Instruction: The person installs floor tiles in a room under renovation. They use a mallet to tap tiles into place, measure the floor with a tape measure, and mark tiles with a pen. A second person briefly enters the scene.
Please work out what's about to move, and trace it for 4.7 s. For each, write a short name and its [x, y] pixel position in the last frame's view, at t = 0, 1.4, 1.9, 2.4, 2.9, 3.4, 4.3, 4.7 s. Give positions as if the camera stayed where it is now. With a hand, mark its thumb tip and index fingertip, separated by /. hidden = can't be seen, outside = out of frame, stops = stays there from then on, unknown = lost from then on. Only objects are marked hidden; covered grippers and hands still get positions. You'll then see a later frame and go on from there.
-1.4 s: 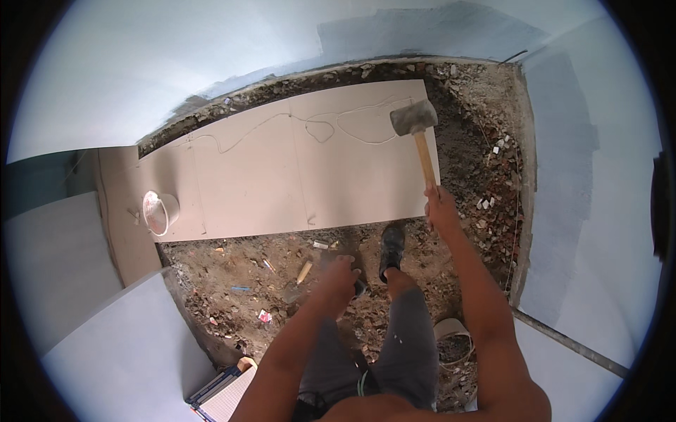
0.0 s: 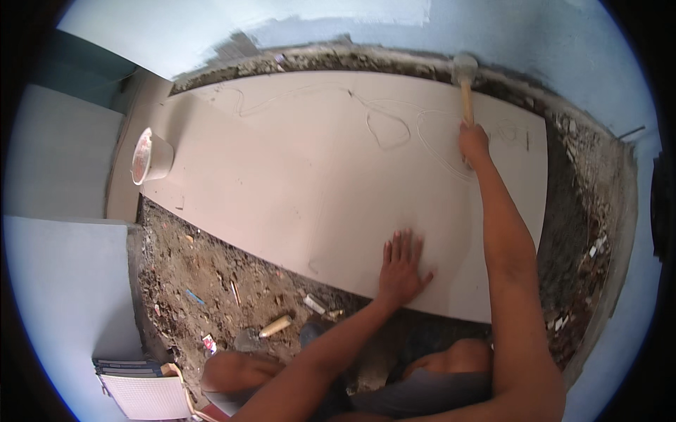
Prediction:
rubber mallet with wooden handle: [466, 93] [462, 96] [454, 88] [483, 97] [482, 98] [491, 104] [450, 100] [500, 146]
left hand: [434, 269]/[420, 237] [421, 214]/[386, 185] [417, 215]/[384, 184] [416, 208]/[376, 172] [405, 159]/[353, 126] [410, 160]/[359, 124] [401, 167]/[355, 126] [401, 164]/[357, 123]
right hand: [465, 126]/[472, 135] [455, 139]/[464, 149] [460, 127]/[470, 140] [482, 133]/[490, 144] [483, 135]/[486, 144] [487, 163]/[492, 172] [469, 154]/[473, 172] [505, 199]/[509, 208]

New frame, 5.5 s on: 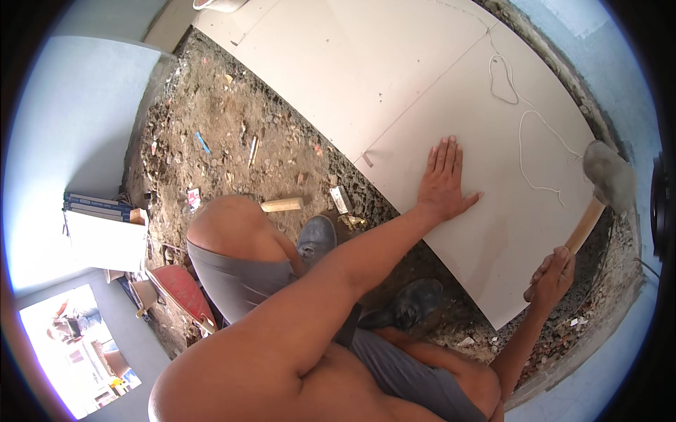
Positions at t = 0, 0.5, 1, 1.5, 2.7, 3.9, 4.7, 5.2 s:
rubber mallet with wooden handle: [595, 209] [580, 217] [517, 169] [528, 266] [580, 168] [513, 207] [510, 208] [527, 215]
right hand: [564, 249]/[553, 253] [544, 258]/[529, 262] [512, 228]/[510, 247] [497, 293]/[494, 294] [563, 223]/[551, 240] [477, 250]/[480, 255] [522, 255]/[545, 249] [486, 250]/[507, 243]

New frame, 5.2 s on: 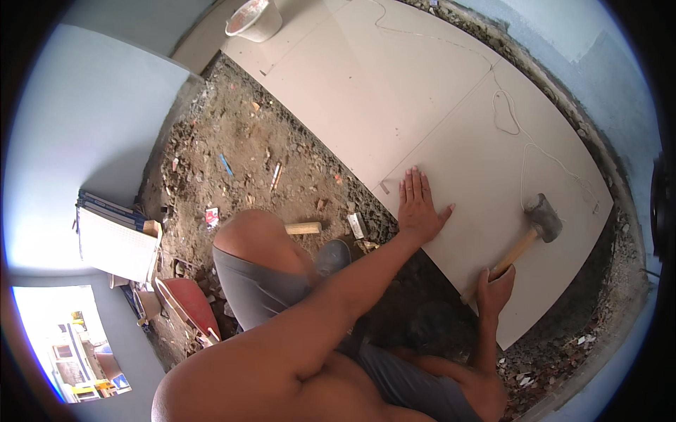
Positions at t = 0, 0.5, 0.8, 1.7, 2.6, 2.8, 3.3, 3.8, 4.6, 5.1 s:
rubber mallet with wooden handle: [530, 236] [537, 255] [533, 258] [509, 251] [526, 226] [529, 225] [526, 233] [526, 233] hidden hidden
left hand: [451, 205]/[420, 172] [455, 197]/[420, 162] [452, 192]/[409, 163] [445, 224]/[405, 169] [448, 221]/[415, 165] [437, 212]/[420, 180] [305, 239]/[299, 192] [271, 350]/[264, 325] [107, 250]/[122, 254] [112, 215]/[123, 219]
right hand: [492, 271]/[512, 264] [513, 286]/[513, 290] [507, 289]/[515, 288] [496, 294]/[498, 303] [513, 272]/[516, 274] [523, 268]/[525, 273] [522, 347]/[530, 329] [467, 377]/[483, 371] [127, 90]/[166, 86] outside

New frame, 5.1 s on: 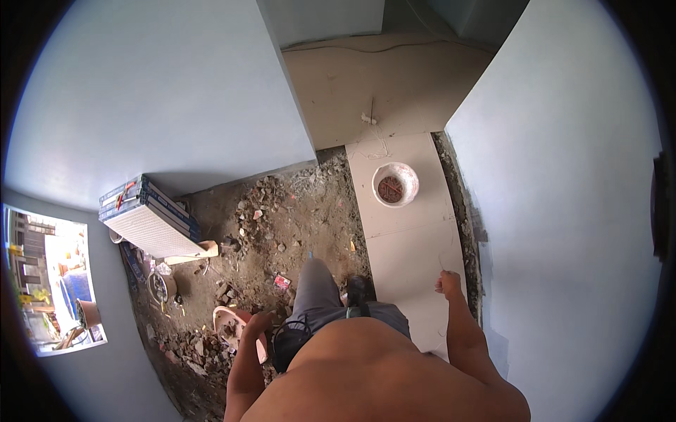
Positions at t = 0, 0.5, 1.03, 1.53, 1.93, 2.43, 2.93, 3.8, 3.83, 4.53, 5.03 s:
left hand: [273, 318]/[274, 316] [278, 196]/[271, 195] [359, 73]/[353, 77] [402, 7]/[392, 6] [419, 5]/[410, 4] [494, 9]/[492, 9] [522, 28]/[517, 28] [585, 88]/[584, 89] [586, 89]/[585, 90] [605, 115]/[603, 115] [610, 125]/[607, 123]
right hand: [441, 271]/[439, 275] [405, 226]/[405, 233] [419, 184]/[417, 191] [452, 56]/[454, 59] [472, 86]/[471, 88] [478, 75]/[477, 76] [543, 92]/[541, 93] [563, 127]/[560, 128] [566, 129]/[563, 130] [613, 161]/[612, 164] [632, 209]/[636, 216]

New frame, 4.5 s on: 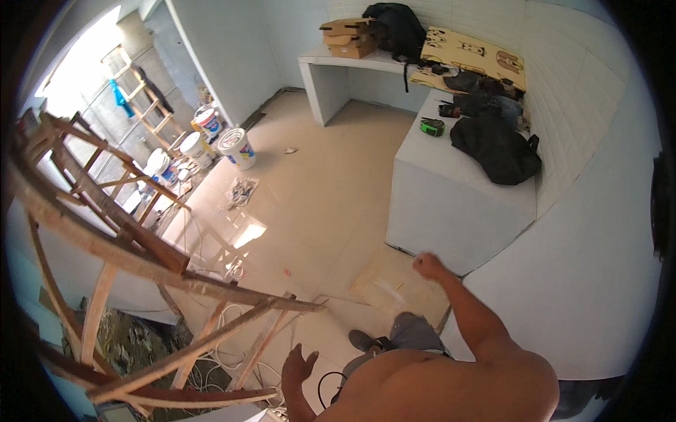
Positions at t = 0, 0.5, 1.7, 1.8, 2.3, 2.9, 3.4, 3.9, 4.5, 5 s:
green and black tape measure: [432, 127] [432, 127] [341, 386] [336, 417] outside outside outside outside outside hidden
left hand: [317, 354]/[298, 346] [324, 321]/[306, 322] [341, 377]/[327, 368] [337, 403]/[330, 394] outside outside outside outside outside unknown
right hand: [414, 265]/[418, 265] [432, 146]/[434, 128] [323, 372]/[337, 384] [327, 403]/[346, 402] outside outside outside outside unknown

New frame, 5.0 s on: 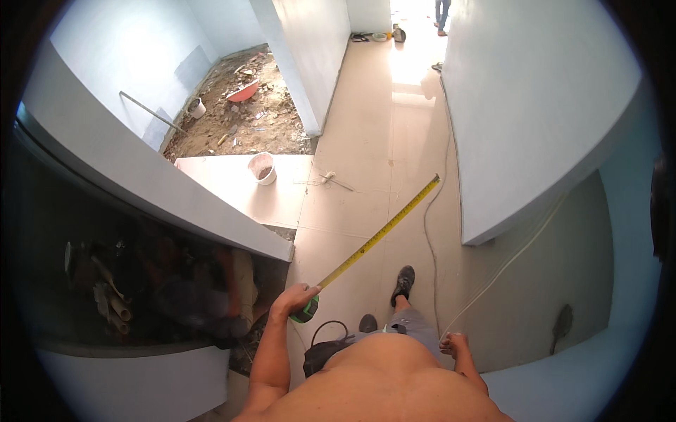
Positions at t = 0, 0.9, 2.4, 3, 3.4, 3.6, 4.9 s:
green and black tape measure: [305, 309] [345, 397] outside outside outside outside outside
black bag: [103, 395] [103, 395] [103, 395] [103, 395] [103, 395] [103, 395] [67, 360]
left hand: [318, 291]/[306, 297] [316, 392]/[336, 396] outside outside outside outside outside
right hand: [448, 335]/[446, 337] [373, 248]/[373, 244] [218, 393]/[222, 390] outside outside [125, 405]/[127, 404] [83, 375]/[85, 372]

